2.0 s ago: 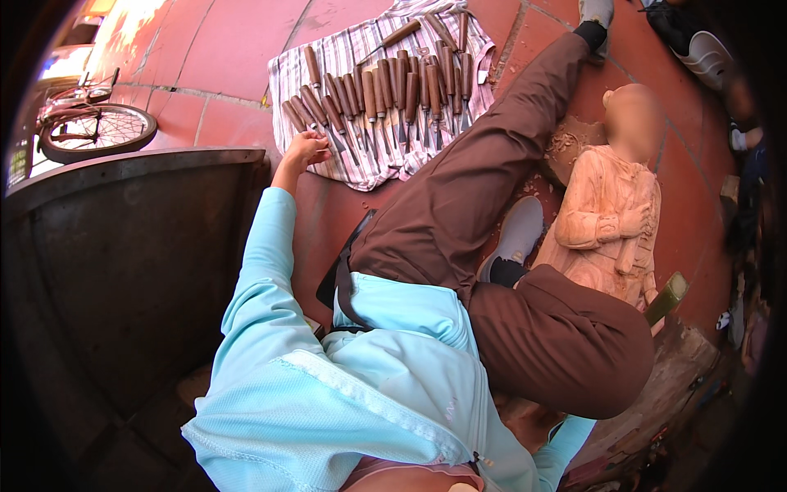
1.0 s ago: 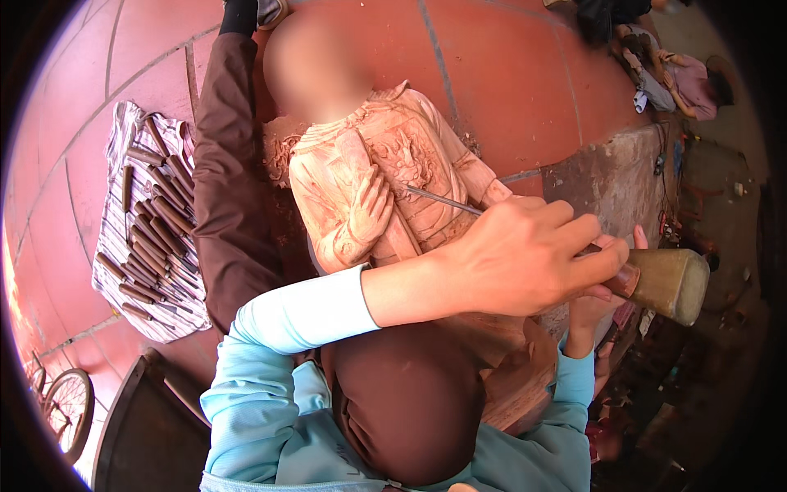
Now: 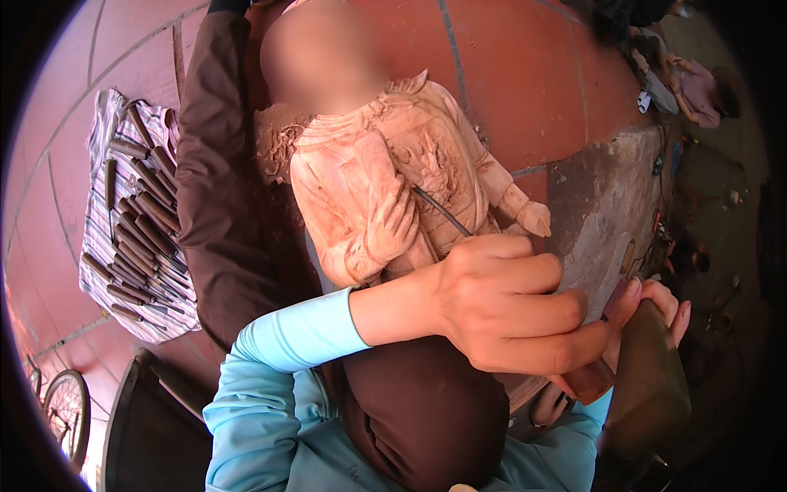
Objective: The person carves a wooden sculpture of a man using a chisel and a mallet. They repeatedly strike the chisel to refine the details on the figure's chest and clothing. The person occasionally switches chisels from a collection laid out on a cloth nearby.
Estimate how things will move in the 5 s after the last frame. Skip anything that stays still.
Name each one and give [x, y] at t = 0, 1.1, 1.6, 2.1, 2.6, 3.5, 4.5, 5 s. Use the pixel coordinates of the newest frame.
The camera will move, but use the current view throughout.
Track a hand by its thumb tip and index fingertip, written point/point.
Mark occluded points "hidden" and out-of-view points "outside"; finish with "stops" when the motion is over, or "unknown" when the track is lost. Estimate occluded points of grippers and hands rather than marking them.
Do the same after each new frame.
wood-handled carving chisel: [507, 280] [507, 268] [503, 265] [490, 276] [480, 282] [457, 284] [450, 248] [467, 280]
olive-green tapered mallet: [646, 363] [645, 358] [630, 347] [611, 356] [605, 366] [579, 369] [560, 354] [615, 360]
left hand: [576, 338]/[592, 323] [565, 336]/[583, 297] [559, 334]/[578, 297] [545, 351]/[563, 313] [536, 363]/[544, 336] [521, 370]/[527, 346] [516, 356]/[506, 319] [549, 312]/[514, 315]
right hand: [635, 290]/[684, 291] [622, 283]/[663, 290] [610, 284]/[637, 287] [599, 288]/[637, 303] [592, 294]/[621, 315] [596, 298]/[627, 326] [587, 283]/[615, 306] [597, 300]/[648, 322]

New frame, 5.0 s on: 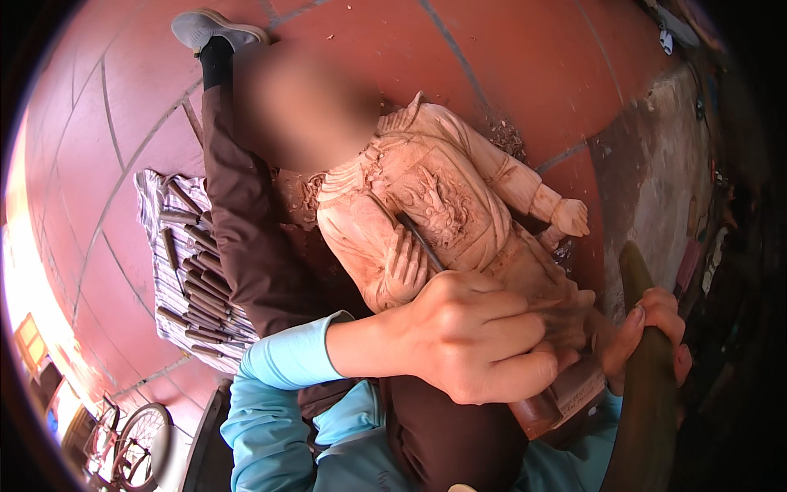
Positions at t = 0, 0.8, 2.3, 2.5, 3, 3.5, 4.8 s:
wood-handled carving chisel: [470, 320] [454, 312] [477, 266] [521, 255] [554, 224] [547, 216] [521, 255]
olive-green tapered mallet: [647, 381] [626, 392] [602, 325] [670, 311] [721, 267] [716, 231] [720, 296]
left hand: [560, 343]/[516, 352] [530, 341]/[497, 357] [531, 291]/[532, 292] [590, 291]/[610, 274] [639, 271]/[636, 204] [634, 259]/[630, 196] [600, 340]/[607, 262]
right hand: [637, 308]/[679, 343] [649, 307]/[673, 361] [611, 238]/[634, 262] [636, 245]/[674, 235] [660, 241]/[707, 196] [658, 218]/[694, 184] [642, 259]/[681, 221]

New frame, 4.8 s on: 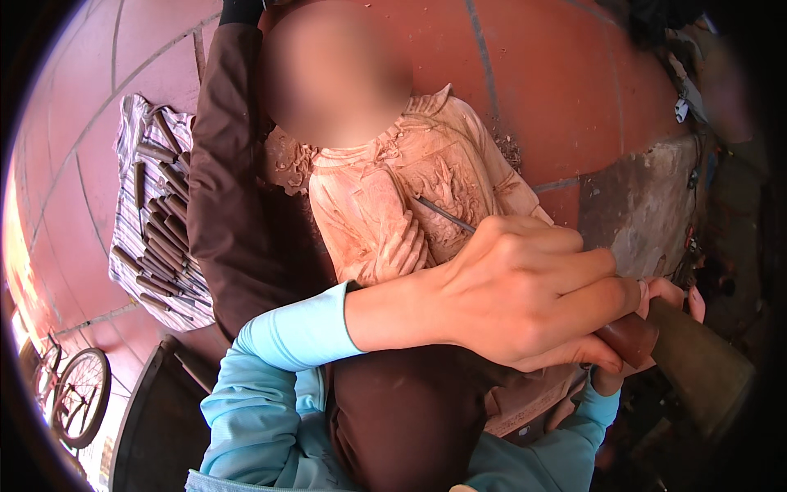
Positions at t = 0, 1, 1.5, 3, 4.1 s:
wood-handled carving chisel: [529, 271] [474, 304] [485, 287] [520, 277] [525, 263]
olive-green tapered mallet: [686, 347] [625, 384] [620, 376] [640, 333] [639, 352]
left hand: [588, 364]/[610, 295] [508, 433]/[541, 361] [529, 402]/[548, 345] [572, 359]/[592, 318] [579, 354]/[597, 304]
right hand: [621, 299]/[664, 273] [619, 296]/[655, 331] [620, 291]/[659, 329] [603, 276]/[644, 268] [617, 300]/[646, 284]

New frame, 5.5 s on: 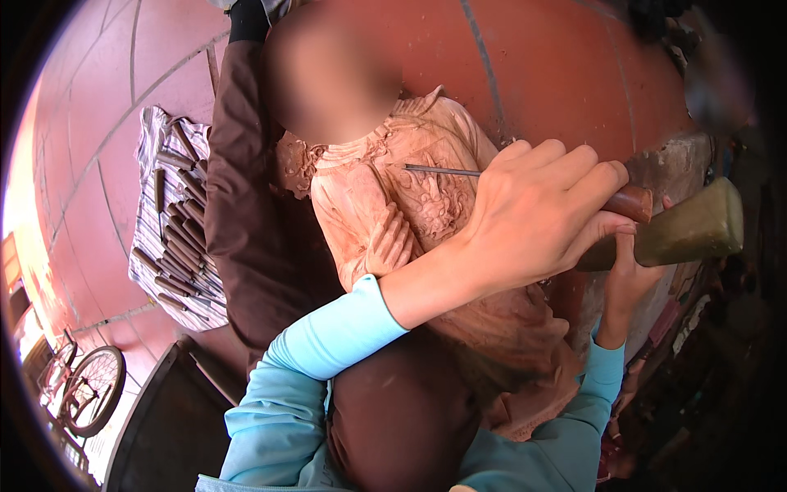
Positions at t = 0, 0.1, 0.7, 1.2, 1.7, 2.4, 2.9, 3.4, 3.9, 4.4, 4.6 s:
wood-handled carving chisel: [526, 183] [528, 183] [505, 203] [431, 304] [397, 313] [400, 312] [394, 313] [390, 309] [403, 309] [414, 305] [424, 306]
olive-green tapered mallet: [664, 234] [662, 240] [634, 265] [611, 393] [525, 474] [508, 481] [502, 483] [506, 471] [516, 470] [540, 450] [533, 430]
left hand: [617, 228]/[613, 177] [617, 227]/[613, 176] [568, 262]/[589, 240] [500, 380]/[440, 370] [444, 384]/[393, 365] [444, 395]/[403, 372] [439, 396]/[389, 368] [437, 376]/[386, 356] [451, 360]/[404, 353] [473, 354]/[433, 357] [479, 351]/[445, 355]
right hand: [621, 219]/[640, 205] [617, 224]/[636, 213] [589, 250]/[603, 244] [573, 325]/[618, 322] [560, 377]/[570, 447] [546, 385]/[548, 454] [547, 386]/[541, 462] [589, 375]/[563, 449] [607, 371]/[574, 452] [603, 351]/[585, 428] [607, 347]/[593, 409]

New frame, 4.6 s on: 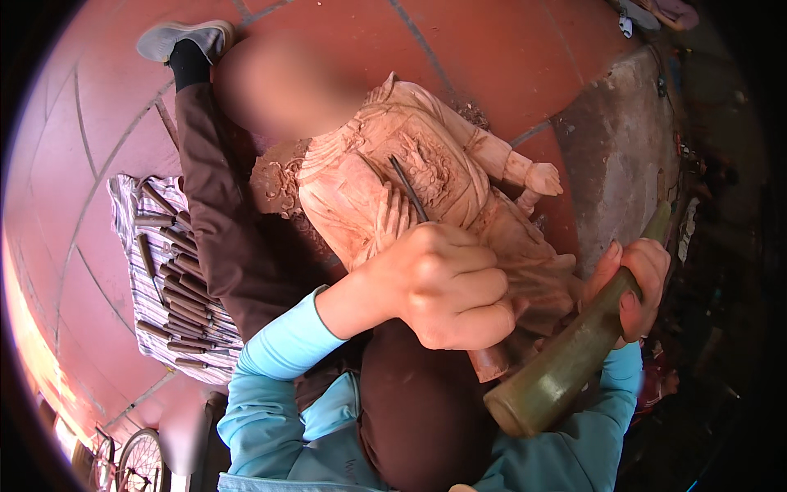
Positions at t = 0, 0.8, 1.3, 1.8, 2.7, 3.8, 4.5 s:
wood-handled carving chisel: [443, 264] [467, 243] [480, 220] [485, 198] [521, 150] [517, 186] [491, 212]
olive-green tapered mallet: [583, 344] [605, 285] [611, 257] [608, 248] [689, 217] [681, 246] [632, 280]
left hand: [508, 287]/[479, 301] [537, 248]/[515, 266] [550, 220]/[525, 240] [554, 213]/[538, 225] [596, 173]/[575, 147] [569, 209]/[561, 195] [545, 255]/[542, 243]
right hand: [617, 250]/[629, 297] [612, 203]/[643, 229] [604, 183]/[642, 193] [589, 182]/[615, 184] [632, 175]/[680, 150] [615, 181]/[655, 169] [594, 219]/[618, 213]

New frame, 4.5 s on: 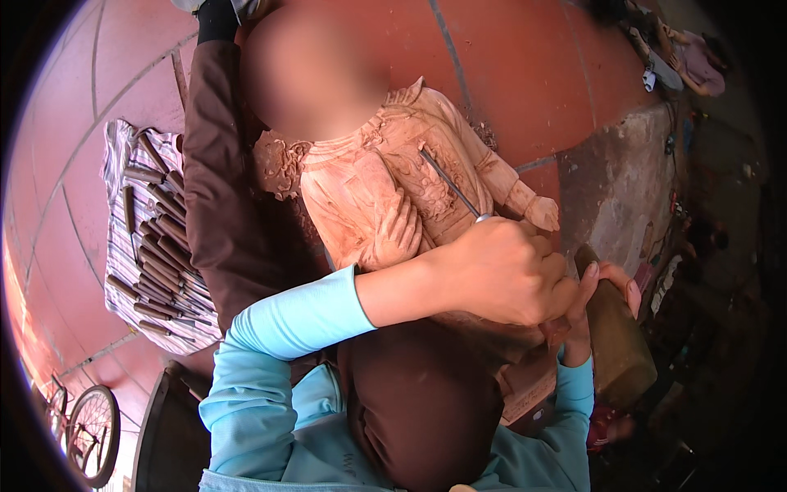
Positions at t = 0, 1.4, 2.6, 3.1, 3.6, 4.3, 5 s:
wood-handled carving chisel: [496, 240] [408, 279] [432, 276] [433, 273] [432, 276] [433, 268] [497, 259]
olive-green tapered mallet: [612, 330] [534, 394] [560, 407] [566, 385] [561, 370] [558, 371] [641, 353]
left hand: [538, 292]/[539, 280] [446, 332]/[409, 331] [471, 310]/[449, 323] [471, 310]/[453, 322] [478, 321]/[455, 332] [476, 305]/[448, 317] [544, 299]/[536, 287]
right hand: [587, 265]/[612, 265] [605, 324]/[559, 396] [611, 310]/[590, 378] [610, 290]/[596, 359] [605, 283]/[593, 342] [600, 282]/[596, 342] [610, 274]/[656, 274]

